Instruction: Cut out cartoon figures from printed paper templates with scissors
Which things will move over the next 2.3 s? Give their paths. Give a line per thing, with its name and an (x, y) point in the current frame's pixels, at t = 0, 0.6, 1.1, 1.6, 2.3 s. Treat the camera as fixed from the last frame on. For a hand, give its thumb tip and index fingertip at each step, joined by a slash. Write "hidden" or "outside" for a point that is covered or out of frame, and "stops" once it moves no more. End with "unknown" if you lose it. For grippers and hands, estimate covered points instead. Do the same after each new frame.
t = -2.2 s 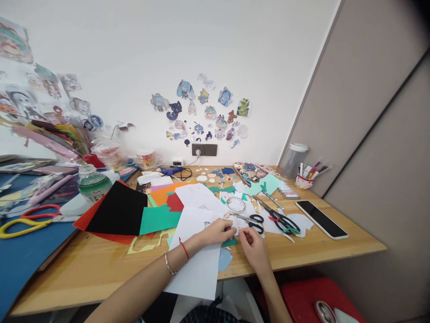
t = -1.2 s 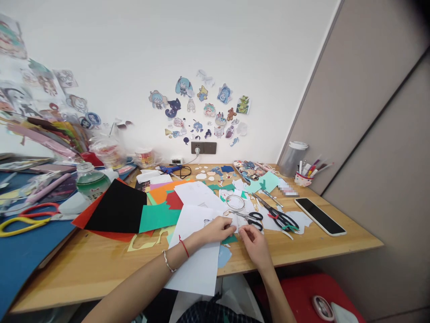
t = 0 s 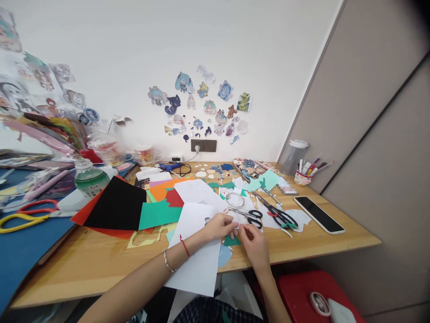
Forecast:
left hand: (241, 227)/(241, 228) (240, 231)/(240, 232) (240, 230)/(239, 231) (239, 230)/(238, 230) (235, 223)/(238, 214)
right hand: (240, 226)/(239, 228) (239, 226)/(239, 230) (241, 225)/(241, 228) (252, 223)/(251, 224) (244, 220)/(243, 220)

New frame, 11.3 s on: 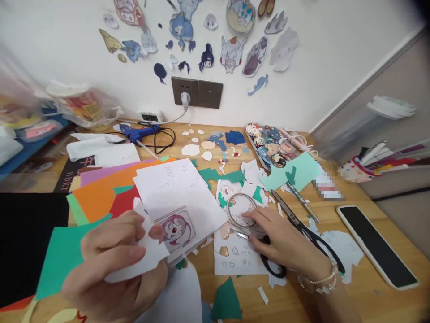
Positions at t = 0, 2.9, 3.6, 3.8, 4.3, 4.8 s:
black-handled scissors: (259, 244) (322, 135) (374, 132) (358, 132) (310, 135) (330, 140)
printed cartoon template sheet: (151, 265) (198, 184) (230, 168) (226, 171) (210, 168) (220, 158)
left hand: (166, 236)/(144, 270) (135, 86)/(183, 103) (198, 150)/(206, 158) (196, 146)/(203, 161) (187, 131)/(190, 153) (181, 147)/(191, 160)
right hand: (254, 235)/(243, 219) (273, 127)/(295, 122) (336, 102)/(367, 107) (323, 108)/(350, 111) (283, 118)/(300, 119) (292, 124)/(322, 119)

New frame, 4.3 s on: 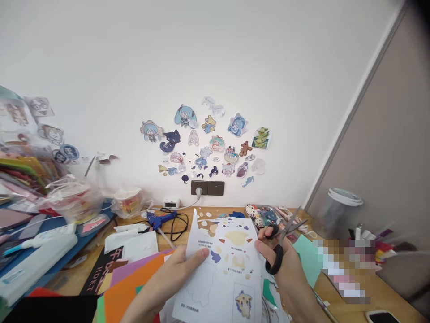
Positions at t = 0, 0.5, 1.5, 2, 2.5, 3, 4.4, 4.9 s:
black-handled scissors: (281, 238) (292, 244) (302, 248) (304, 250) (302, 250) (297, 250) stops
printed cartoon template sheet: (220, 267) (226, 257) (223, 260) (221, 256) (218, 252) (219, 254) (222, 258) (223, 259)
left hand: (209, 246)/(207, 255) (205, 256)/(208, 260) (209, 252)/(212, 263) (210, 250)/(213, 262) (206, 246)/(210, 253) (206, 249)/(211, 251) (209, 249)/(213, 255) (211, 248)/(212, 262)
right hand: (257, 238)/(267, 235) (261, 243)/(276, 239) (267, 242)/(283, 241) (268, 243)/(284, 242) (266, 245)/(281, 244) (260, 246)/(273, 247) (259, 251)/(271, 252) (259, 250)/(269, 250)

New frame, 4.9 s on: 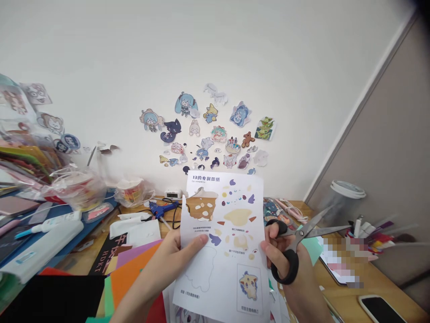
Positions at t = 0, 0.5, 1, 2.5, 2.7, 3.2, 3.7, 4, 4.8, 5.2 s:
black-handled scissors: (296, 240) (294, 242) (299, 246) (402, 305) (422, 310) (414, 322) (428, 313) (421, 311) (407, 316) (401, 318)
printed cartoon template sheet: (223, 246) (223, 243) (223, 242) (246, 261) (246, 252) (226, 248) (220, 241) (217, 245) (230, 247) (228, 236)
left hand: (211, 234)/(213, 248) (210, 235)/(213, 244) (210, 234)/(210, 247) (225, 253)/(232, 253) (220, 247)/(228, 255) (206, 243)/(209, 253) (196, 241)/(201, 242) (195, 241)/(200, 245) (203, 239)/(209, 248) (184, 227)/(195, 236)
right hand: (259, 238)/(270, 238) (258, 240)/(269, 240) (261, 241)/(271, 242) (311, 270)/(337, 274) (310, 269)/(336, 272) (313, 277)/(333, 281) (325, 270)/(349, 272) (320, 271)/(344, 272) unknown

